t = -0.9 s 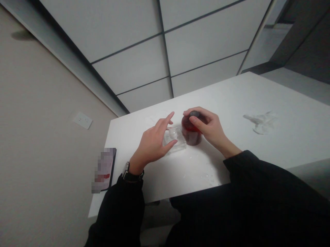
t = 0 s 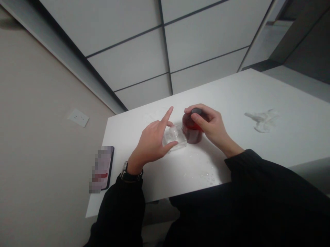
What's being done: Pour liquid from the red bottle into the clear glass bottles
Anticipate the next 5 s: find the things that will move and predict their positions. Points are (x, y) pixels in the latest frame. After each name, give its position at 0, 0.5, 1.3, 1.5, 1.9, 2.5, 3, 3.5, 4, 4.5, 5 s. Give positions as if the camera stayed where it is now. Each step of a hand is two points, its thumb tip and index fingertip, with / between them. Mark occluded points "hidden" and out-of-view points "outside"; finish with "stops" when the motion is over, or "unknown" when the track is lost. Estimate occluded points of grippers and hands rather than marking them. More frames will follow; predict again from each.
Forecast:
left hand: (178, 142)/(174, 107) (174, 135)/(175, 112) (176, 135)/(176, 115) (180, 136)/(174, 116) (177, 133)/(178, 119) (176, 135)/(176, 118) (180, 135)/(174, 120) (177, 132)/(177, 118) stops

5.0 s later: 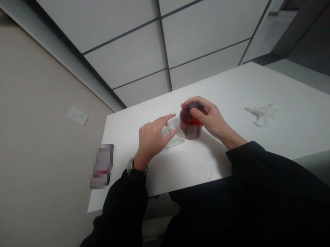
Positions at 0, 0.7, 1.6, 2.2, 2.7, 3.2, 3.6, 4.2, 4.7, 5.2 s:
crumpled white tissue: (262, 114) (262, 114) (165, 171) (166, 156) (203, 147) (159, 169) (228, 142) (161, 160) (230, 141) (165, 167)
right hand: (188, 110)/(184, 105) (264, 107)/(257, 99) (175, 176)/(167, 171) (173, 158)/(166, 154) (209, 148)/(202, 144) (170, 178)/(159, 173) (229, 143)/(220, 140) (167, 173)/(154, 166) (233, 139)/(223, 136) (167, 181)/(159, 175)

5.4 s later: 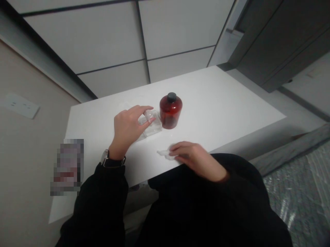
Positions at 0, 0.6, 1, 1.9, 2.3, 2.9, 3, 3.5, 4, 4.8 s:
crumpled white tissue: (168, 154) (196, 130) (141, 158) (141, 157) (209, 123) (221, 122) (221, 122) (221, 122) (213, 122) (171, 143)
right hand: (174, 156)/(168, 158) (197, 133)/(191, 131) (147, 166)/(136, 162) (146, 173)/(138, 163) (205, 130)/(203, 123) (149, 172)/(154, 147) (143, 187)/(140, 161) (190, 135)/(189, 128) (214, 130)/(208, 119) (174, 140)/(173, 137)

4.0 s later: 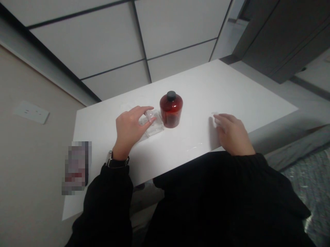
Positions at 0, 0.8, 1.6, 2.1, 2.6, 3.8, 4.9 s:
crumpled white tissue: (216, 119) (172, 143) (159, 151) (216, 119) stops
left hand: (154, 116)/(152, 109) (155, 117)/(152, 109) (155, 116)/(153, 109) (154, 116)/(153, 110) (155, 116)/(153, 109) (152, 124)/(138, 97) (140, 136)/(137, 122)
right hand: (218, 127)/(211, 115) (176, 139)/(175, 136) (157, 163)/(150, 157) (213, 119)/(208, 114) (152, 168)/(145, 165) (190, 71)/(172, 82) (163, 103)/(161, 100)

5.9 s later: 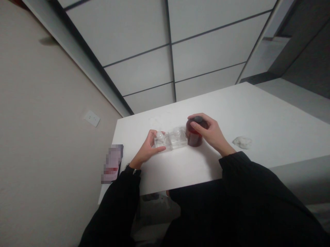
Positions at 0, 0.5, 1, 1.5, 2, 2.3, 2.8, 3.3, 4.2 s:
clear bottle cap with dip tube: (160, 136) (160, 136) (160, 136) (160, 135) (160, 135) (160, 135) (159, 134) (153, 127) (148, 121)
left hand: (166, 148)/(160, 136) (166, 148)/(161, 133) (166, 148)/(161, 136) (166, 147)/(160, 135) (167, 148)/(163, 135) (166, 147)/(161, 134) (162, 138)/(154, 128) (157, 131)/(150, 121) (152, 125)/(145, 114)

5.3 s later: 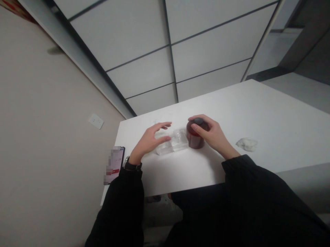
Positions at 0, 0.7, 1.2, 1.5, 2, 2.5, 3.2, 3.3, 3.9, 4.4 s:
left hand: (172, 136)/(172, 124) (179, 140)/(179, 131) (177, 138)/(177, 134) (176, 138)/(177, 135) (182, 146)/(178, 134) (181, 144)/(179, 134) (181, 146)/(177, 131) (181, 145)/(175, 135) (180, 145)/(170, 133) (181, 145)/(175, 131)

